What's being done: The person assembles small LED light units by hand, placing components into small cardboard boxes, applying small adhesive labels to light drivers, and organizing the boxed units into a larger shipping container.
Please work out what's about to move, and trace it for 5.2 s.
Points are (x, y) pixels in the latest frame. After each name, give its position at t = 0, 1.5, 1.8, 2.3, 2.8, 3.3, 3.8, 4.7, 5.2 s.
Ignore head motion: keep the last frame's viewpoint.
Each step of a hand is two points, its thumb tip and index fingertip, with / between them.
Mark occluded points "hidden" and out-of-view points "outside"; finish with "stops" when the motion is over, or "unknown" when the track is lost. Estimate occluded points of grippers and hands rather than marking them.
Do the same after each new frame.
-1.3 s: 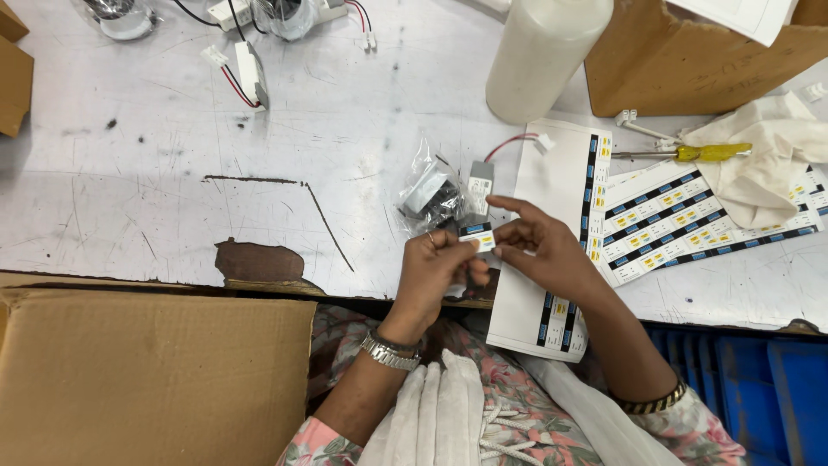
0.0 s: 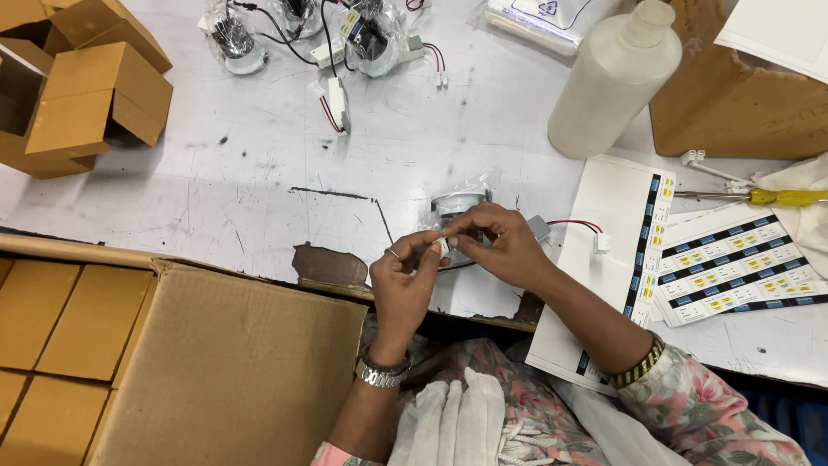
bagged LED downlight with grey driver: (459, 207) (459, 208) (455, 224) (389, 195) (265, 104) (260, 36) (246, 61) stops
small brown cardboard box: hidden hidden hidden hidden hidden hidden hidden outside (101, 264)
left hand: (438, 248)/(439, 234) (423, 254)/(429, 234) (425, 226)/(411, 192) (409, 187)/(379, 178) (367, 134)/(298, 105) (314, 79)/(279, 47) (218, 121)/(190, 88) outside unknown
right hand: (456, 243)/(448, 234) (469, 238)/(452, 231) (529, 244)/(509, 225) (514, 279)/(495, 271) (510, 289)/(493, 282) (511, 301)/(502, 296) (520, 290)/(515, 280) (505, 265)/(501, 244) (502, 304)/(496, 282)

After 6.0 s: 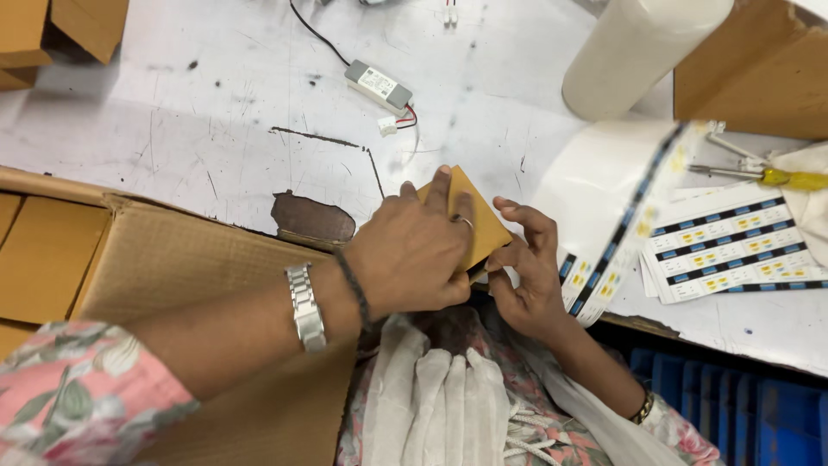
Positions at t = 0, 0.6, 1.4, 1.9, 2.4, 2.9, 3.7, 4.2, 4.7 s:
bagged LED downlight with white driver: hidden (463, 239) (437, 223) (423, 205) (419, 192) (396, 189) (512, 209) (494, 205) (481, 202)
small brown cardboard box: (468, 220) (428, 250) (407, 203) (391, 173) (388, 140) (403, 112) (71, 28) outside outside
left hand: (458, 271)/(454, 199) (415, 197)/(446, 160) (425, 301)/(427, 295) (376, 245)/(375, 245) (397, 227)/(384, 228) (354, 176)/(348, 186) (77, 73)/(76, 66) outside outside
right hand: (498, 267)/(493, 267) (526, 274)/(508, 226) (468, 216)/(453, 169) (457, 180)/(462, 162) (442, 129)/(441, 136) (452, 167)/(439, 174) (589, 151)/(574, 161) unknown

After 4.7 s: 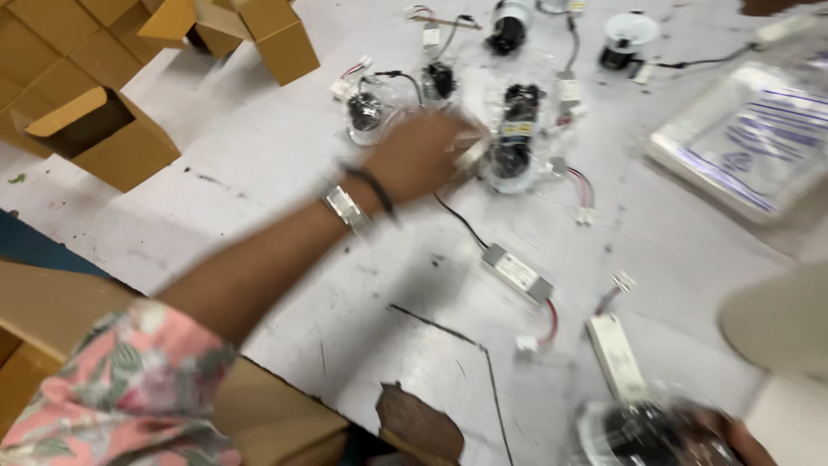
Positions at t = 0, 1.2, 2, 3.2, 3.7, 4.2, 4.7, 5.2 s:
bagged LED downlight with white driver: (634, 438) (649, 427) (636, 430) (655, 457) stops
white label backing sheet: (789, 421) (789, 421) (789, 421) outside outside outside outside outside
left hand: (464, 173)/(488, 143) (643, 396)/(621, 383) (660, 448)/(648, 397) outside outside outside outside outside
right hand: (724, 431)/(683, 411) outside/(674, 461) outside/(675, 462) outside outside outside outside unknown

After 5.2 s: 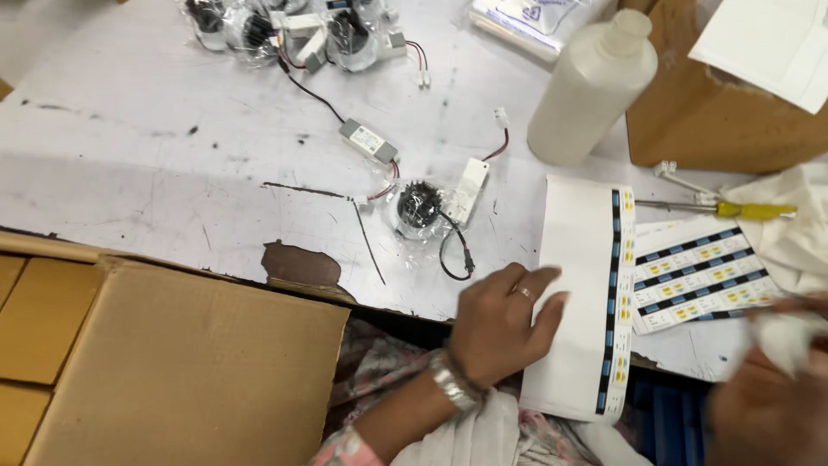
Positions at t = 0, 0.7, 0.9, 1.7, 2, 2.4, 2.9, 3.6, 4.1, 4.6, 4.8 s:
bagged LED downlight with white driver: (419, 207) (428, 210) (423, 221) (437, 211) stops
small printed adhesive label: (549, 264) (509, 153) (519, 167) (519, 175) (515, 179) (518, 182) (502, 262) (466, 254) stops
left hand: (555, 304)/(551, 265) (436, 234)/(455, 223) (441, 243)/(441, 229) (425, 227)/(427, 208) (442, 241)/(433, 210) (455, 254)/(435, 205) (467, 272)/(435, 204) stops
right hand: (740, 342)/outside (482, 260)/(533, 183) (488, 269)/(542, 194) (478, 276)/(538, 204) (475, 278)/(532, 208) (470, 282)/(532, 214) (521, 249)/(524, 249) (479, 245)/(492, 247) (478, 246)/(492, 244) (468, 247)/(487, 244) (468, 248)/(488, 242)

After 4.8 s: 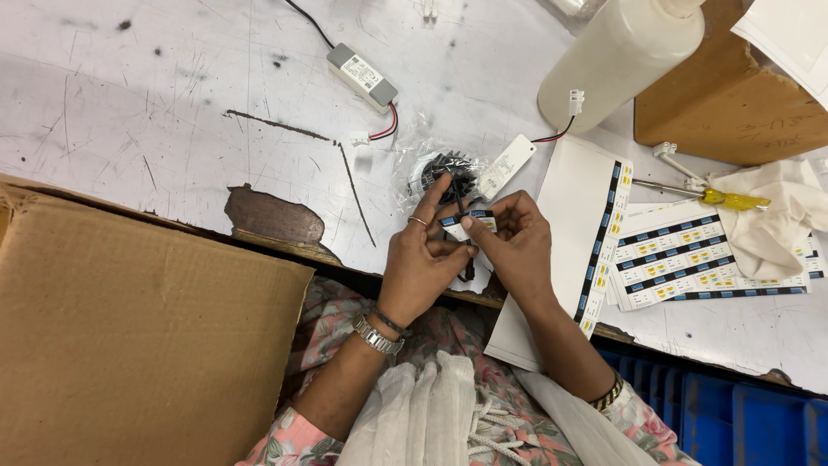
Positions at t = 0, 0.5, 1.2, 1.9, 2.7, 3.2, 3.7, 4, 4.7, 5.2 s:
bagged LED downlight with white driver: (446, 177) (444, 176) (447, 179) (454, 173) (470, 158) (467, 160) (470, 160) (473, 154) (473, 143) (472, 145)
small printed adhesive label: (466, 224) (468, 222) (485, 221) (480, 225) (482, 205) (477, 206) (480, 209) (488, 206) (485, 197) (488, 198)
left hand: (471, 249)/(441, 172) (468, 249)/(442, 173) (464, 235)/(466, 228) (461, 213)/(474, 208) (461, 209)/(466, 191) (443, 213)/(457, 193) (463, 200)/(461, 191) (480, 187)/(474, 201) (483, 172)/(479, 201) (480, 192)/(481, 204)
right hand: (467, 220)/(490, 215) (466, 224)/(489, 208) (472, 228)/(492, 213) (483, 232)/(493, 224) (490, 223)/(498, 203) (489, 222)/(494, 207) (486, 220)/(490, 205) (491, 211)/(492, 203) (502, 198)/(496, 194) (506, 196)/(500, 193)

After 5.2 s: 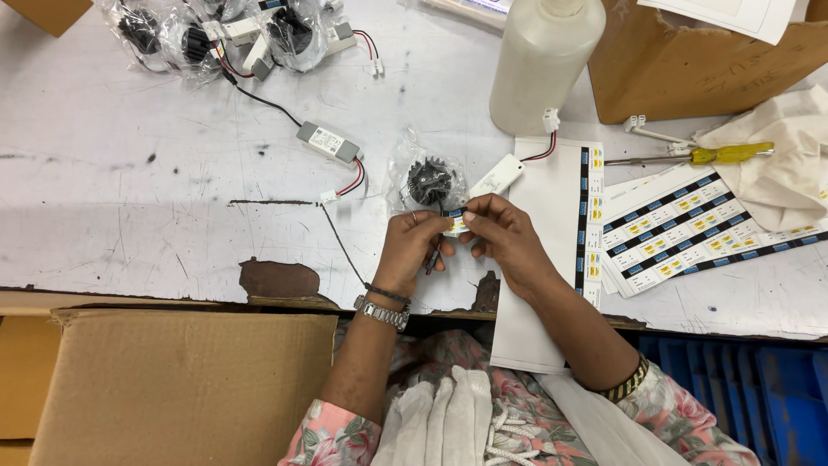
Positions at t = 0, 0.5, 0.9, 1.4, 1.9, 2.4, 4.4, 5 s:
bagged LED downlight with white driver: (428, 181) (427, 181) (427, 183) (433, 188) (434, 188) (434, 196) outside hidden
small printed adhesive label: (455, 221) (458, 222) (456, 225) (453, 233) (456, 234) (447, 236) hidden hidden
left hand: (447, 218)/(453, 228) (451, 218)/(457, 233) (448, 220)/(459, 231) (450, 238)/(457, 242) (452, 229)/(449, 252) (450, 240)/(453, 243) outside outside
right hand: (468, 216)/(465, 214) (471, 213)/(466, 216) (467, 218)/(465, 220) (458, 213)/(459, 197) (485, 192)/(489, 170) (478, 222)/(482, 201) unknown

